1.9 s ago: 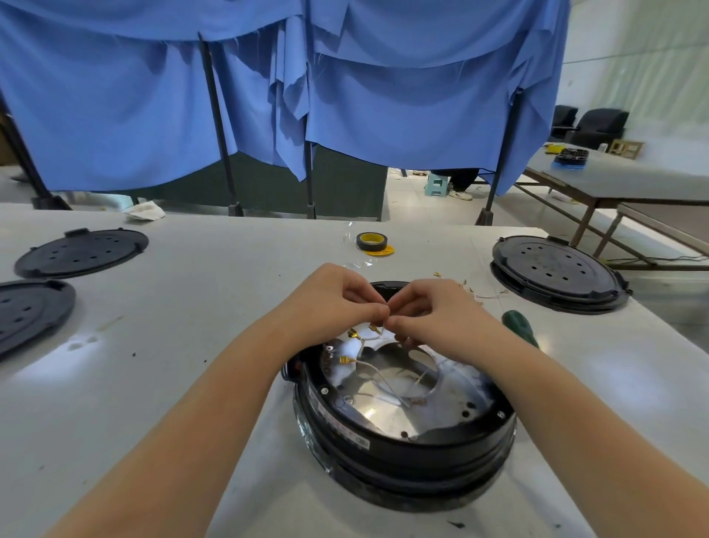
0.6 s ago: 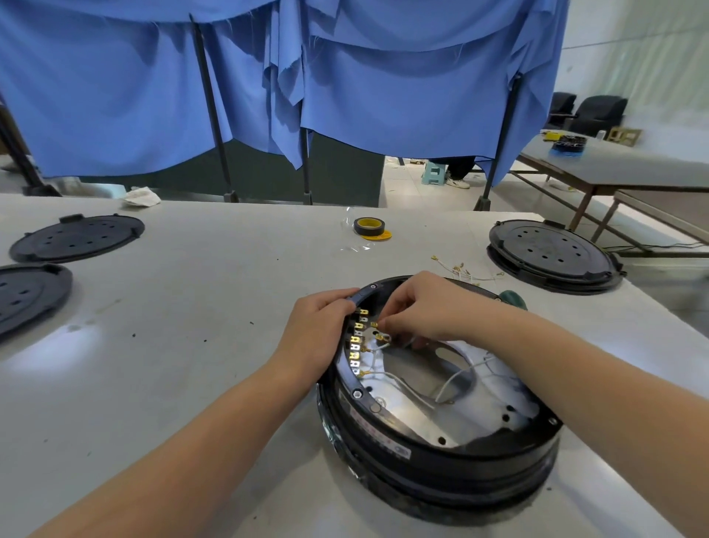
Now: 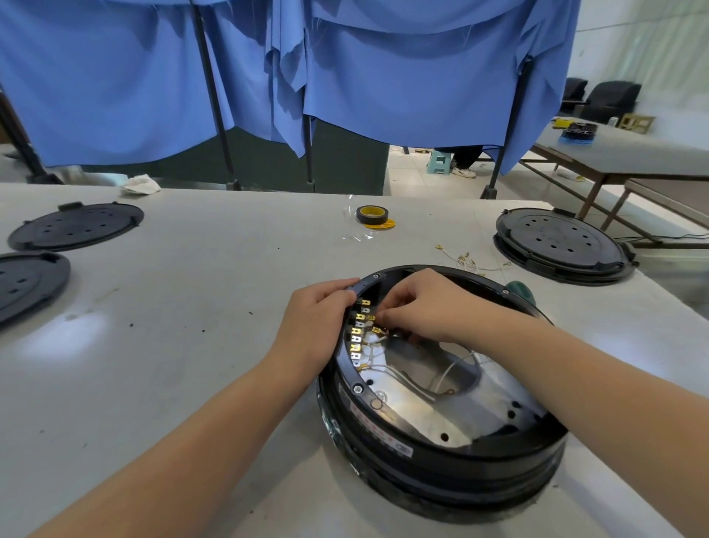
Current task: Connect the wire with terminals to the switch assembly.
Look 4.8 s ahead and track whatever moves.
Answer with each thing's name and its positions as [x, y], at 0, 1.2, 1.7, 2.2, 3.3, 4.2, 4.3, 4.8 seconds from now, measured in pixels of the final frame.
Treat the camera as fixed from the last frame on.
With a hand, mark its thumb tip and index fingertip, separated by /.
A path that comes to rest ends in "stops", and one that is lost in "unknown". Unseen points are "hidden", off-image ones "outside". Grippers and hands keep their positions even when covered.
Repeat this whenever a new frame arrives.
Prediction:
white wire with brass terminals: [378, 341] [371, 345] [371, 346] [372, 350] [371, 351] [377, 354] stops
left hand: [351, 293]/[378, 284] [353, 287]/[361, 280] [354, 289]/[357, 289] stops
right hand: [372, 317]/[374, 324] [364, 314]/[364, 321] [373, 315]/[391, 329] [369, 334]/[374, 348] [377, 334]/[377, 344] [380, 338]/[380, 348] [381, 337]/[379, 346] [367, 352]/[372, 352]

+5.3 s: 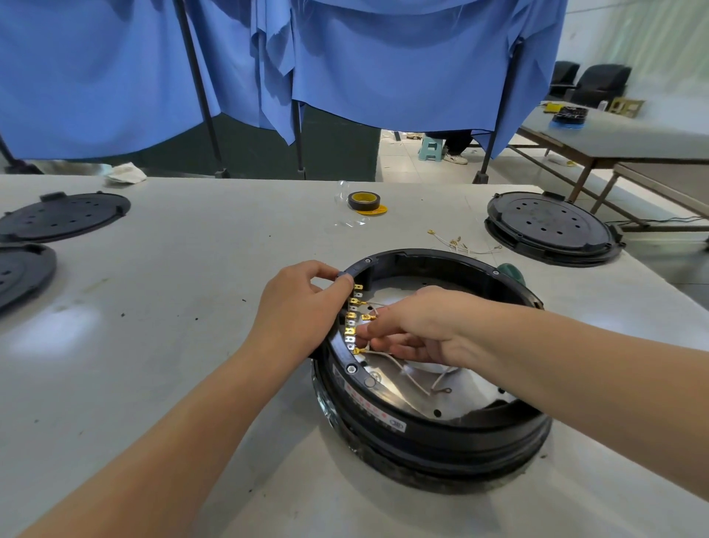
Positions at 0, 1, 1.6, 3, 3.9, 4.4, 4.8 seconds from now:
white wire with brass terminals: [370, 346] [366, 333] stops
left hand: [349, 273]/[346, 279] [351, 275]/[349, 282] [351, 275]/[349, 282] [361, 279]/[345, 280] [357, 278]/[342, 302] stops
right hand: [354, 334]/[367, 330] [355, 358]/[358, 353] [358, 351]/[363, 349] [361, 350]/[369, 354] [358, 349]/[369, 355] [355, 346]/[365, 349] [354, 344]/[363, 347]

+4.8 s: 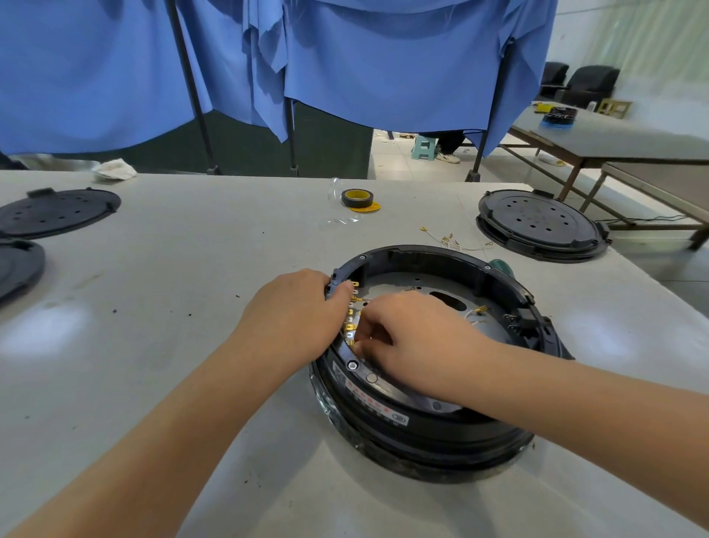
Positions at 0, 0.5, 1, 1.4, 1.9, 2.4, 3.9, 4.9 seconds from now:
white wire with brass terminals: [354, 327] [353, 329] [367, 336] stops
left hand: [349, 272]/[333, 297] [347, 272]/[334, 294] [346, 271]/[324, 281] [344, 269]/[310, 297] [341, 268]/[309, 308] [337, 269]/[305, 304] [339, 275]/[305, 313] [338, 276]/[307, 313]
right hand: [347, 338]/[357, 341] [347, 336]/[357, 342] [369, 304]/[382, 320] [371, 307]/[381, 314] [369, 314]/[365, 318] [366, 315]/[361, 317] stops

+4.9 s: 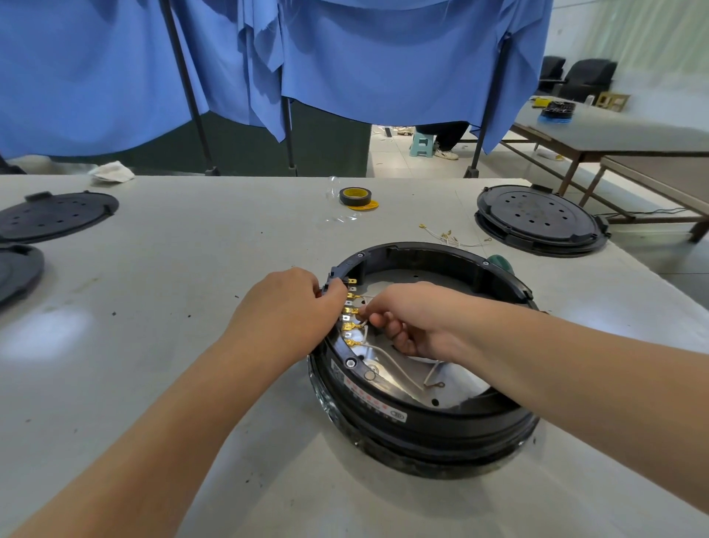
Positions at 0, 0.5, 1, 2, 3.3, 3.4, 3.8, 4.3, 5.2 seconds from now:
left hand: [336, 274]/[306, 312] [336, 273]/[305, 310] [335, 272]/[305, 308] [335, 272]/[307, 307] [336, 270]/[308, 302] [335, 270]/[307, 303] [335, 270]/[307, 301] [337, 273]/[306, 304] [359, 250]/[366, 245]
right hand: [363, 314]/[360, 318] [362, 314]/[358, 318] [354, 313]/[361, 318] [351, 313]/[360, 321] [353, 314]/[355, 319] [353, 314]/[350, 321] [353, 313]/[353, 320] [355, 309]/[367, 323] [453, 261]/[437, 260]

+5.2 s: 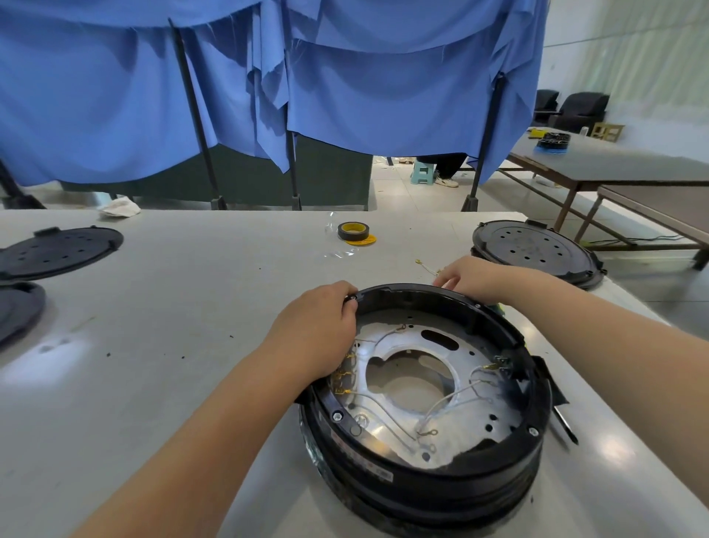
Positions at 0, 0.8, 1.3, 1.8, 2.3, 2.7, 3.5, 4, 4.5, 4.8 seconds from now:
white wire with brass terminals: [441, 274] [436, 228] [403, 246] [386, 277] [381, 304] [379, 312] [372, 356] [371, 356] [367, 359] [364, 359]
left hand: [352, 292]/[360, 286] [351, 293]/[356, 285] [374, 273]/[379, 286] [375, 316]/[372, 300] [393, 345]/[384, 318] [376, 307]/[367, 292] [334, 319]/[329, 309] [326, 330]/[324, 311] [326, 331]/[325, 316] [325, 332]/[327, 318]
right hand: [448, 300]/[432, 298] [461, 226]/[454, 233] [424, 255]/[422, 254] [379, 251]/[374, 268] [364, 274]/[369, 296] [372, 288]/[370, 289] [351, 326]/[349, 328] [351, 328]/[348, 329] [347, 329]/[346, 332] [344, 328]/[344, 332]

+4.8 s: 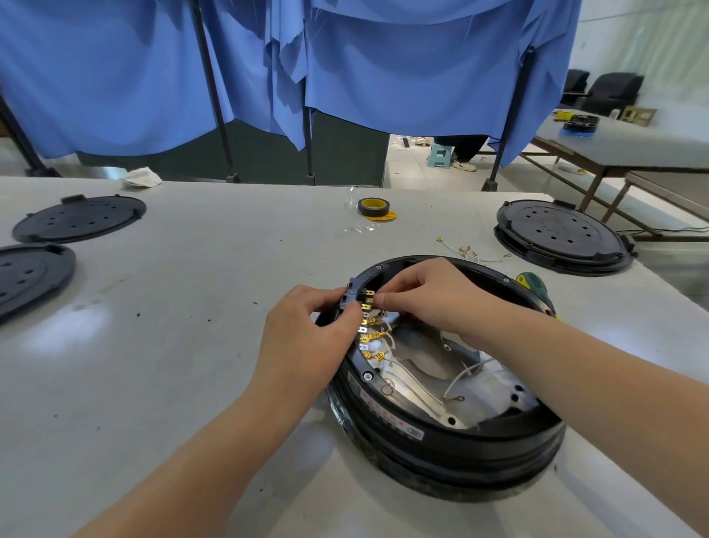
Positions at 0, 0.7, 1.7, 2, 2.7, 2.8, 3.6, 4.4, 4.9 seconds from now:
left hand: [353, 299]/[354, 287] [357, 298]/[350, 301] [356, 300]/[350, 306] [356, 300]/[349, 304] [357, 301]/[348, 306] [355, 301]/[348, 304] [354, 299]/[346, 303] [356, 296]/[337, 318] [355, 299]/[338, 319]
right hand: [370, 297]/[370, 301] [385, 298]/[384, 301] [371, 321]/[369, 322] [376, 320]/[376, 319] [374, 316]/[378, 321] [374, 316]/[377, 322] [366, 315]/[371, 321] stops

